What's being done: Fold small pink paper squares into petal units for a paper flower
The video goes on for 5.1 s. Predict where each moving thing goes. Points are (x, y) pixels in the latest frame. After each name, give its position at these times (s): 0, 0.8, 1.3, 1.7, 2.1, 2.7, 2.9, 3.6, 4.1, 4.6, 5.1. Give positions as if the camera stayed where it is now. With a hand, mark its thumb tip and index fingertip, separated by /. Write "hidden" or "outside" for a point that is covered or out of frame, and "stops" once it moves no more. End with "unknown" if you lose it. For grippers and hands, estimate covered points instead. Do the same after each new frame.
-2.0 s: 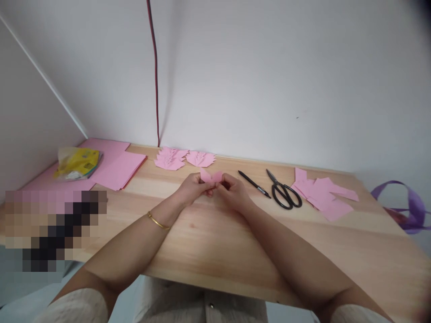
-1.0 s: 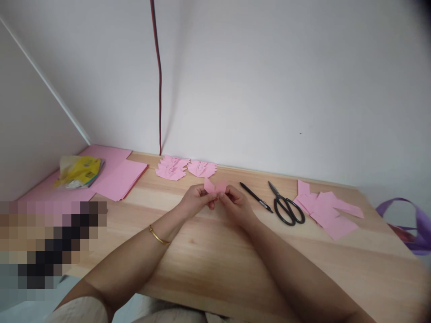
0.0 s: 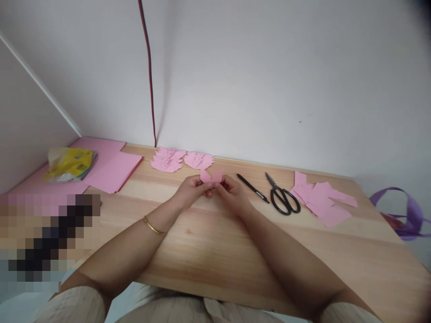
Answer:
folded pink paper petal: (211, 178) (212, 178) (213, 177) (214, 179) (215, 178) (214, 183) (213, 183) (208, 190) stops
left hand: (215, 185)/(214, 187) (214, 184)/(214, 184) (212, 182)/(210, 182) (216, 187)/(215, 187) (217, 186)/(215, 188) (216, 188)/(216, 188) (215, 188)/(215, 188) (200, 190)/(196, 175) (213, 217)/(210, 205) (216, 217)/(210, 206) (217, 218)/(209, 206)
right hand: (216, 184)/(214, 186) (217, 184)/(215, 185) (218, 183)/(215, 185) (216, 186)/(213, 186) (216, 186)/(215, 188) (214, 189)/(215, 190) (215, 189)/(214, 190) (215, 193)/(212, 179) stops

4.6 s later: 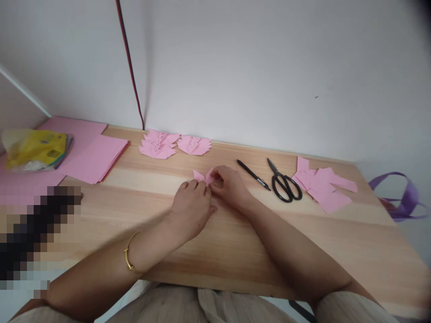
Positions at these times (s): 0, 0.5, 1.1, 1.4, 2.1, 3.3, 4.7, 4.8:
left hand: (215, 207)/(207, 194) (215, 207)/(206, 195) (215, 207)/(206, 194) (215, 207)/(207, 193) (215, 206)/(206, 194) (194, 186)/(191, 191) (196, 179)/(194, 182) (202, 184)/(199, 186)

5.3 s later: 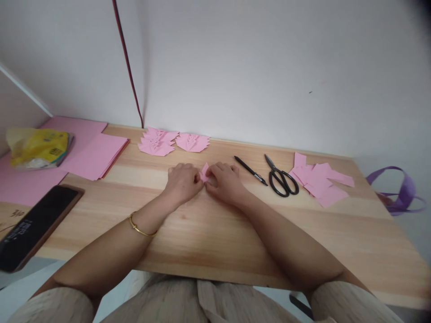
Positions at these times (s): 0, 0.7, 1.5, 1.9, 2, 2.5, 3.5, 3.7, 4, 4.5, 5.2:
left hand: (199, 180)/(196, 183) (199, 179)/(195, 183) (198, 180)/(195, 183) (197, 179)/(194, 182) (194, 176)/(190, 179) (201, 179)/(196, 184) (213, 202)/(204, 195) (213, 203)/(204, 194) (213, 202)/(203, 194) (208, 201)/(200, 191) (201, 177)/(198, 174)
right hand: (208, 183)/(209, 178) (209, 183)/(209, 177) (208, 183)/(209, 177) (209, 183)/(209, 177) (209, 183)/(208, 177) (209, 183)/(209, 177) (210, 178)/(213, 178) (213, 176)/(215, 176) (214, 175)/(216, 177) (215, 178)/(217, 180) (211, 182)/(210, 182)

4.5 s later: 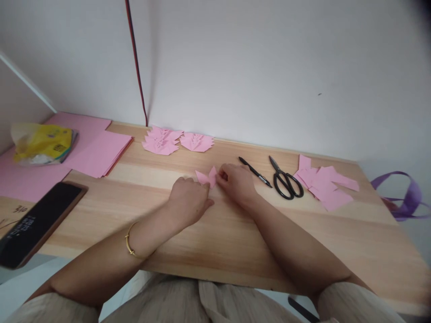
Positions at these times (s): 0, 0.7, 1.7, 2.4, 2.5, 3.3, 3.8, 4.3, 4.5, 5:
folded pink paper petal: (207, 178) (209, 175) (206, 178) (206, 178) (208, 176) (206, 177) (214, 163) stops
left hand: (212, 201)/(204, 191) (205, 177)/(202, 174) (199, 176)/(197, 172) (197, 172)/(196, 169) (202, 176)/(199, 172) (203, 162)/(199, 157) (212, 173)/(208, 175) (214, 172)/(212, 174) stops
right hand: (219, 178)/(221, 180) (215, 182)/(214, 182) (215, 182)/(215, 183) (215, 183)/(215, 184) (214, 183)/(215, 183) (214, 180)/(214, 181) (218, 168)/(225, 158) (217, 170)/(216, 172) stops

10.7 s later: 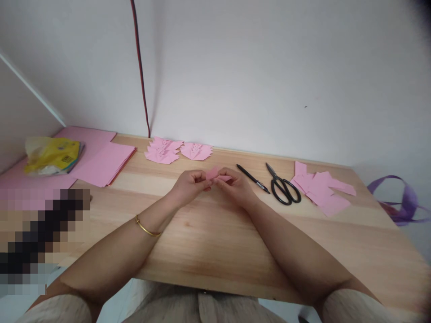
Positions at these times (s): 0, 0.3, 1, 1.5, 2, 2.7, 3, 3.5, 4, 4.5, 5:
left hand: (215, 182)/(211, 186) (216, 181)/(213, 184) (214, 180)/(212, 181) (208, 174)/(207, 184) (213, 180)/(211, 183) (216, 181)/(214, 181) (215, 182)/(211, 188) (215, 182)/(211, 186) (210, 176)/(209, 177) (211, 176)/(208, 178) (211, 179)/(210, 184)

